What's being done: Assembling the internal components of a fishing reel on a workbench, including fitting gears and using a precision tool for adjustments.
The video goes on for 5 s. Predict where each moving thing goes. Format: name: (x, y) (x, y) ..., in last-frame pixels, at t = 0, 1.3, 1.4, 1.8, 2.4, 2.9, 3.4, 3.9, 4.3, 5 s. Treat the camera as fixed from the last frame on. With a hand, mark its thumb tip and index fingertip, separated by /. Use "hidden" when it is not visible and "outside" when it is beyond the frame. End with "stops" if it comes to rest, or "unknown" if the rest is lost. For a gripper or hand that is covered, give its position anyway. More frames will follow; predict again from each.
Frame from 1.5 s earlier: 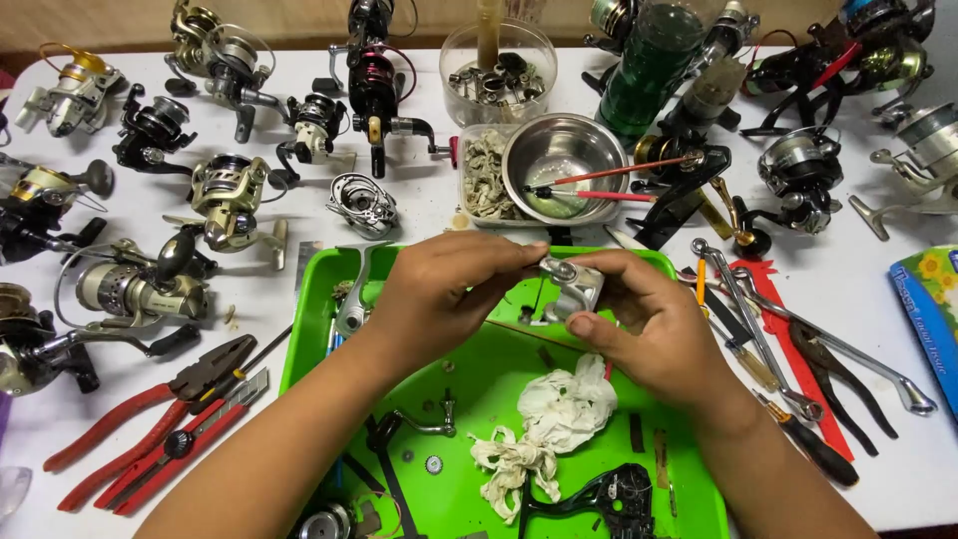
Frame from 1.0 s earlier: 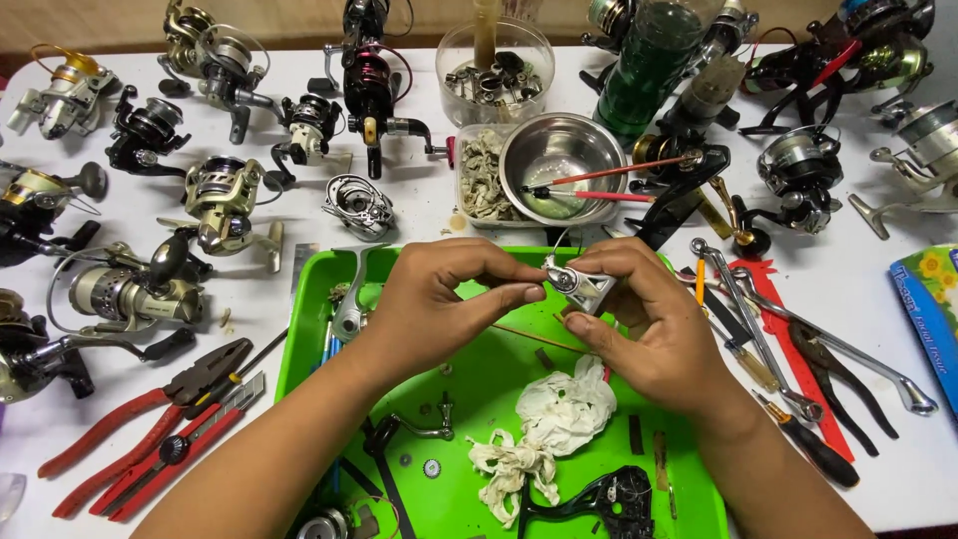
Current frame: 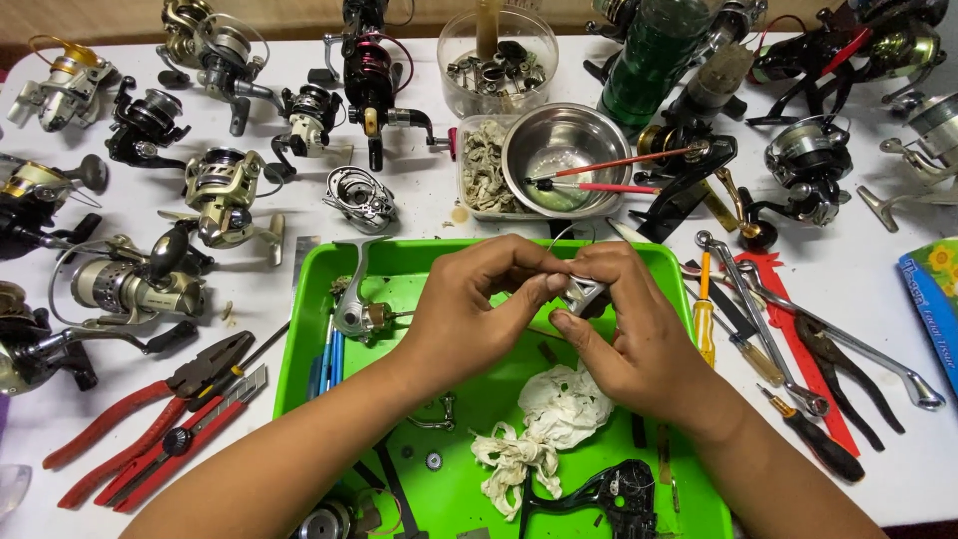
right hand: (559, 312)/(570, 267) (566, 319)/(582, 271) (560, 315)/(578, 271) (555, 316)/(576, 277) (563, 312)/(589, 272) (554, 314)/(582, 278) (554, 314)/(581, 280) (559, 316)/(588, 272) (561, 319)/(588, 273) (563, 320)/(596, 276)

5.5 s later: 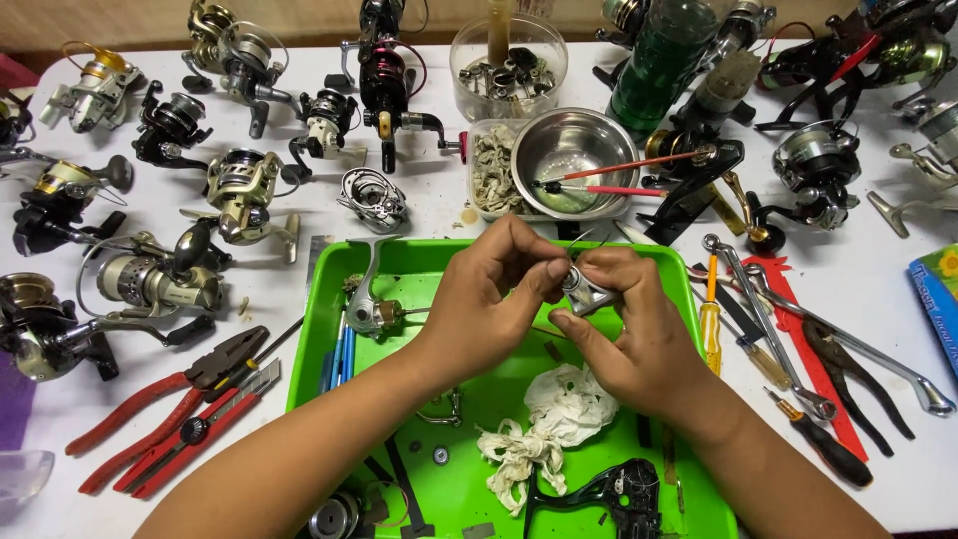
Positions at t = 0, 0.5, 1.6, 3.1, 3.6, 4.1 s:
left hand: (560, 266)/(557, 256) (558, 262)/(552, 251) (560, 263)/(556, 255) (541, 263)/(544, 254) (547, 273)/(550, 258) (554, 280)/(558, 267)
right hand: (565, 317)/(597, 278) (563, 314)/(594, 274) (569, 318)/(598, 273) (570, 310)/(595, 272) (571, 300)/(583, 275) (569, 312)/(577, 293)

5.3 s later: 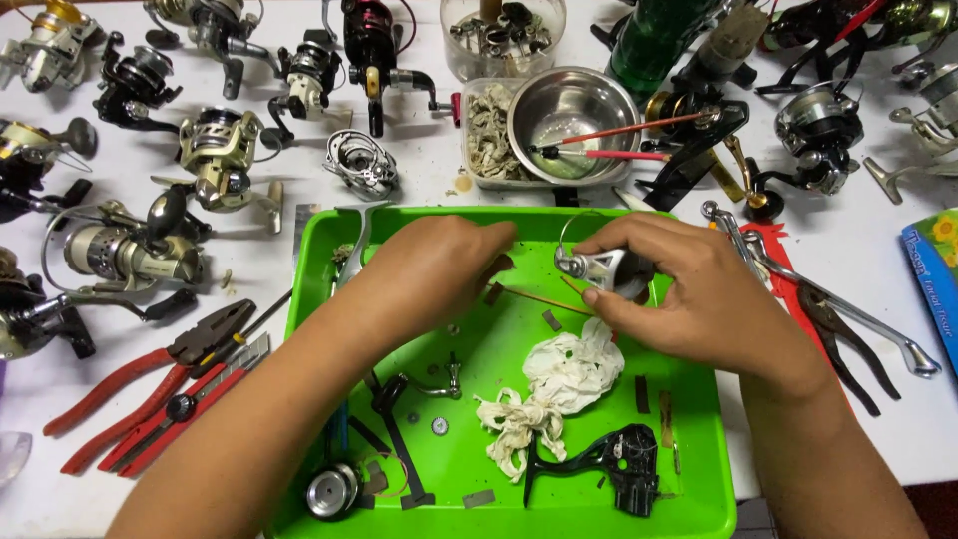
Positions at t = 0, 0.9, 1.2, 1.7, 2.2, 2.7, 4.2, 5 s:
silver reel rotor with bail wire: (603, 269) (460, 221) (477, 248) (495, 276) (485, 276) (484, 278) (498, 289) (501, 287)
stained crumpled rag: (521, 428) (521, 428) (521, 428) (515, 309) (495, 292) (488, 295) (512, 297) (539, 301)
left hand: (492, 271)/(486, 261) (501, 256)/(509, 162) (514, 279)/(522, 206) (471, 300)/(517, 223) (480, 300)/(516, 230) (473, 306)/(518, 237) (507, 338)/(531, 245) (486, 247)/(514, 202)
right hand: (590, 295)/(582, 258) (535, 304)/(561, 294) (523, 415)/(513, 368) (534, 291)/(526, 276) (503, 283)/(493, 254) (504, 309)/(480, 283) (517, 281)/(504, 265) (541, 279)/(514, 256)

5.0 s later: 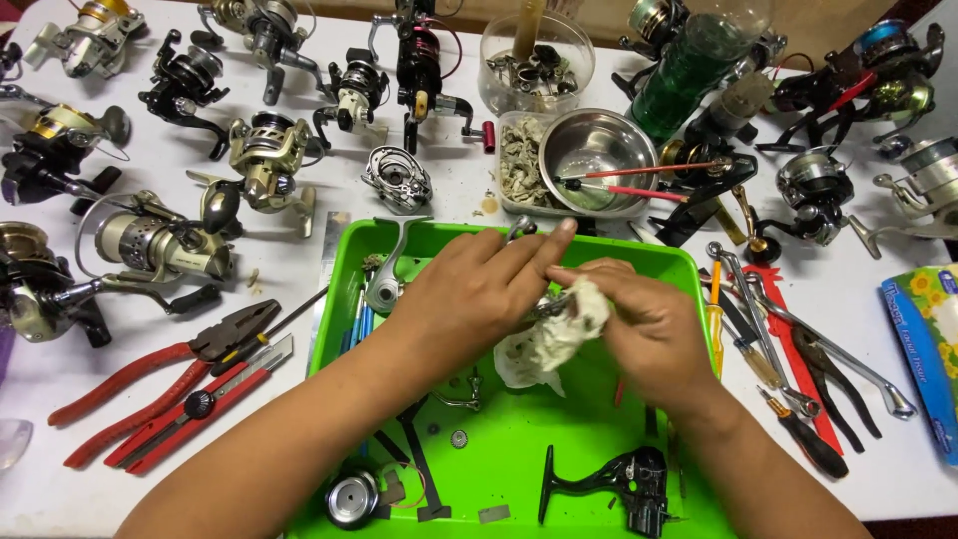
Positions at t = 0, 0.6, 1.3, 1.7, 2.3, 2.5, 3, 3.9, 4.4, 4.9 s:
silver reel rotor with bail wire: (545, 305) (529, 282) (537, 294) (518, 285) (525, 299) (531, 286) (537, 286) (539, 299) (511, 254) (523, 257)
stained crumpled rag: (572, 322) (532, 330) (516, 362) (542, 383) (571, 369) stops
left hand: (531, 267)/(566, 228) (528, 276)/(577, 228) (532, 299)/(592, 262) (525, 313)/(547, 199) (538, 316)/(570, 230) (545, 326)/(573, 234) (551, 334)/(572, 244) (555, 327)/(553, 269) (523, 277)/(536, 233) (537, 257)/(552, 224)
right hand: (580, 301)/(557, 277) (541, 331)/(541, 312) (532, 376)/(518, 358) (544, 406)/(554, 379) (549, 318)/(536, 293) (569, 287)/(561, 275) (560, 285)/(565, 258) (565, 281)/(562, 286) (599, 289)/(595, 317) (566, 276)/(549, 280)

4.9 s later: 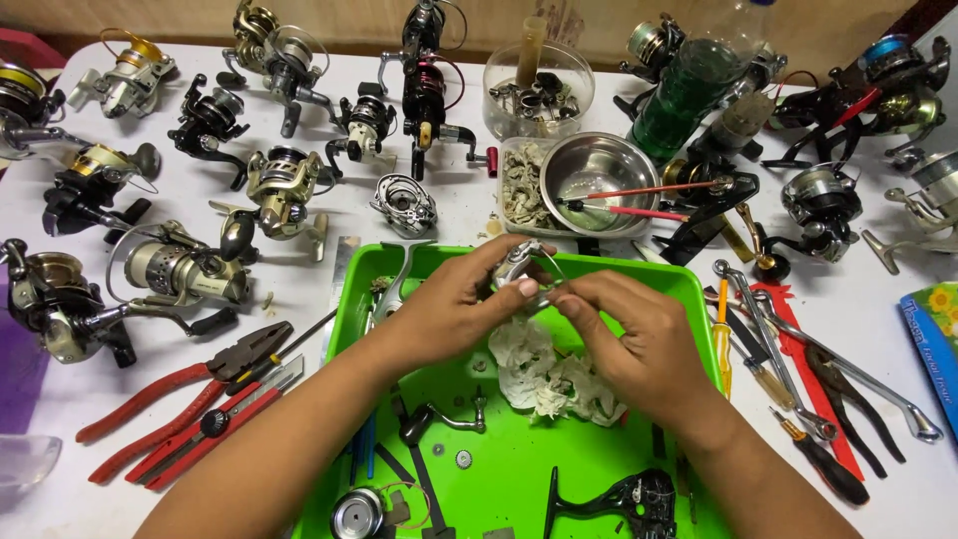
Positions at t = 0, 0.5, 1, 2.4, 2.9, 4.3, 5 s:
silver reel rotor with bail wire: (521, 280) (536, 299) (543, 304) (528, 288) (527, 286) (528, 311) (543, 327)
left hand: (534, 280)/(549, 247) (537, 281)/(553, 264) (539, 285)/(563, 263) (532, 322)/(541, 212) (525, 314)/(535, 206) (512, 352)/(550, 224) (555, 369)/(556, 237)
right hand: (562, 298)/(546, 302) (572, 289)/(559, 296) (581, 296)/(571, 277) (580, 294)/(563, 252) (587, 289)/(569, 243) (592, 290)/(562, 266) (607, 291)/(576, 288)

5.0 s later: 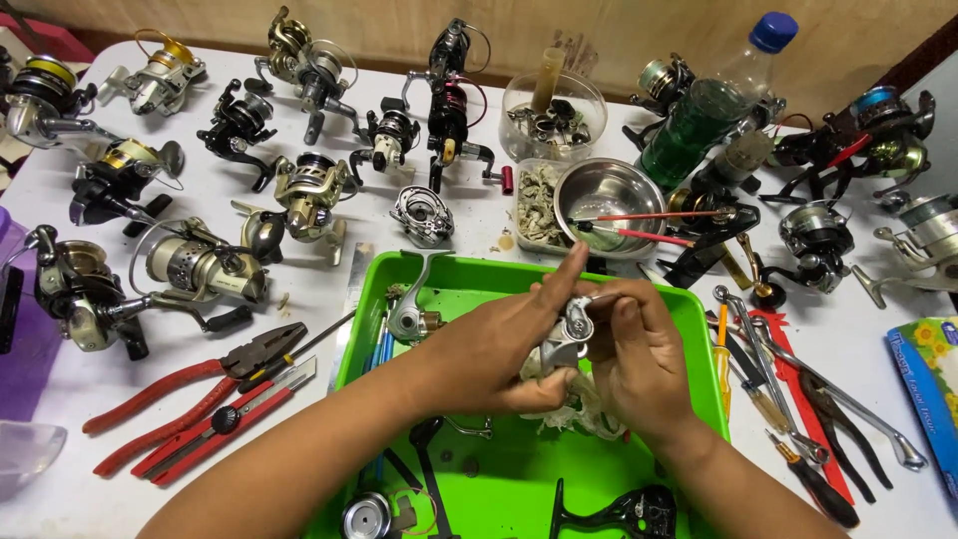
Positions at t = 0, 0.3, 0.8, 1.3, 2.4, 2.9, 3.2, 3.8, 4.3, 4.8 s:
silver reel rotor with bail wire: (563, 338) (571, 348) (570, 354) (566, 343) (554, 312) (518, 278) (501, 272) (496, 287) (503, 237) (575, 288)
stained crumpled rag: (585, 410) (585, 410) (585, 410) (585, 410) (585, 410) (585, 410) (571, 411) (574, 446) stops
left hand: (570, 380)/(582, 254) (573, 391)/(596, 272) (573, 392)/(590, 279) (577, 385)/(585, 285) (578, 341)/(583, 293) (549, 297)/(551, 275) (543, 301)/(538, 266) (533, 293)/(546, 282) (564, 237)/(578, 203) (628, 298)/(616, 226)
right hand: (625, 308)/(594, 303) (633, 321)/(613, 314) (636, 335)/(616, 324) (634, 351)/(610, 340) (596, 300)/(581, 296) (599, 373)/(575, 348) (562, 416)/(559, 401) (618, 434)/(572, 353) (546, 363)/(582, 230) (665, 251)/(602, 188)

